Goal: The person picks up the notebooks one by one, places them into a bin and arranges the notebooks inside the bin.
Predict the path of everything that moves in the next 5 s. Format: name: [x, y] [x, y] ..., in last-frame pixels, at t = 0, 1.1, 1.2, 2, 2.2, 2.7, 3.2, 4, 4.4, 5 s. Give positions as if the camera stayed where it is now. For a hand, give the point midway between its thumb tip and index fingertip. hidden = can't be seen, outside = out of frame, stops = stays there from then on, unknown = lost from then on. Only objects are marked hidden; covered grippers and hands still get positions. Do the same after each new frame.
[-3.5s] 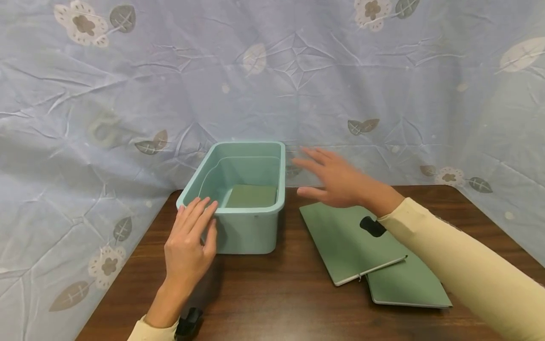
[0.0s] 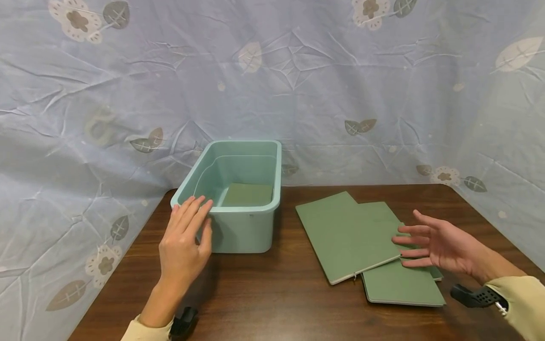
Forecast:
green notebook: [345, 236] [345, 236] [345, 236] [344, 235] [344, 233] [346, 217] [351, 183] [335, 142] [329, 143] [302, 138]
right hand: [394, 220] [367, 237] [366, 238] [367, 233] [368, 227] [370, 207] [377, 180] [361, 140] [351, 142] [322, 138]

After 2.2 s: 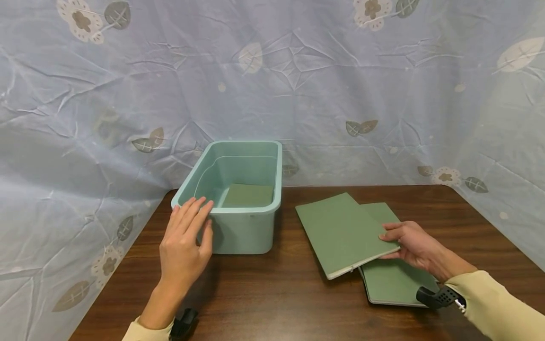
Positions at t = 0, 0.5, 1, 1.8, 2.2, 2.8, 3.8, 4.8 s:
green notebook: [345, 234] [347, 218] [352, 184] [337, 143] [330, 145] [304, 139] [241, 165] [240, 177]
right hand: [369, 228] [371, 208] [378, 181] [363, 141] [352, 143] [323, 139] [256, 164] [254, 170]

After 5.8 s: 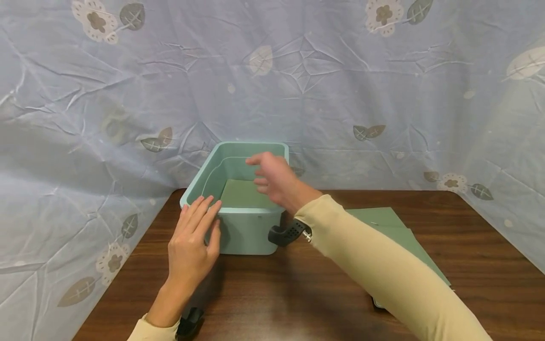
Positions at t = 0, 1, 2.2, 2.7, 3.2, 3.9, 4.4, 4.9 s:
green notebook: [407, 243] [407, 243] [407, 243] [407, 243] [407, 243] [407, 243] [407, 243] [399, 265]
right hand: [245, 161] [279, 182] [385, 207] [411, 213] [425, 232] [437, 259] [426, 269] [422, 277]

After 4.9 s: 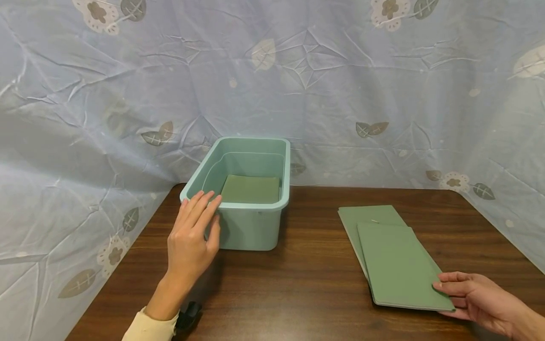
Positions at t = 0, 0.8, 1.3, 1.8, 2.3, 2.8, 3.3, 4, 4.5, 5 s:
green notebook: [400, 264] [402, 262] [402, 240] [407, 199] [404, 173] [389, 168] [356, 156] [304, 149] [274, 152] [253, 155]
right hand: [422, 278] [424, 272] [426, 248] [428, 209] [425, 180] [406, 176] [373, 163] [315, 157] [285, 159] [266, 157]

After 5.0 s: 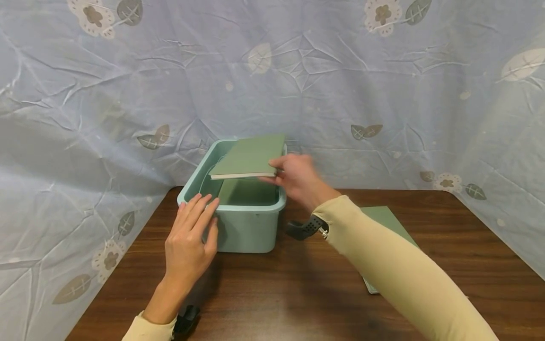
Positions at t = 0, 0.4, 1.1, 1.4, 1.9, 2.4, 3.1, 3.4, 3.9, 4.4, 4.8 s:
green notebook: [250, 157] [241, 159] [237, 169] [238, 177] [245, 192] stops
right hand: [263, 159] [253, 160] [246, 169] [246, 174] [251, 168] [241, 158] [257, 171] unknown

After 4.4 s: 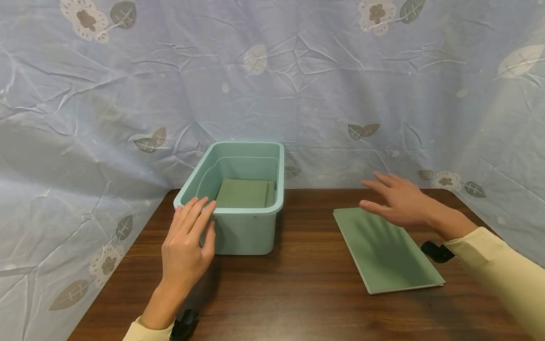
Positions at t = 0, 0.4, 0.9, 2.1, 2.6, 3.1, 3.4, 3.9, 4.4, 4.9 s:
green notebook: [383, 248] [383, 248] [383, 248] [380, 250] [380, 249] [381, 250] [380, 247] [371, 228] [376, 184] [358, 171]
right hand: [350, 194] [378, 194] [388, 201] [375, 249] [385, 246] [394, 245] [392, 238] [386, 211] [387, 170] [375, 156]

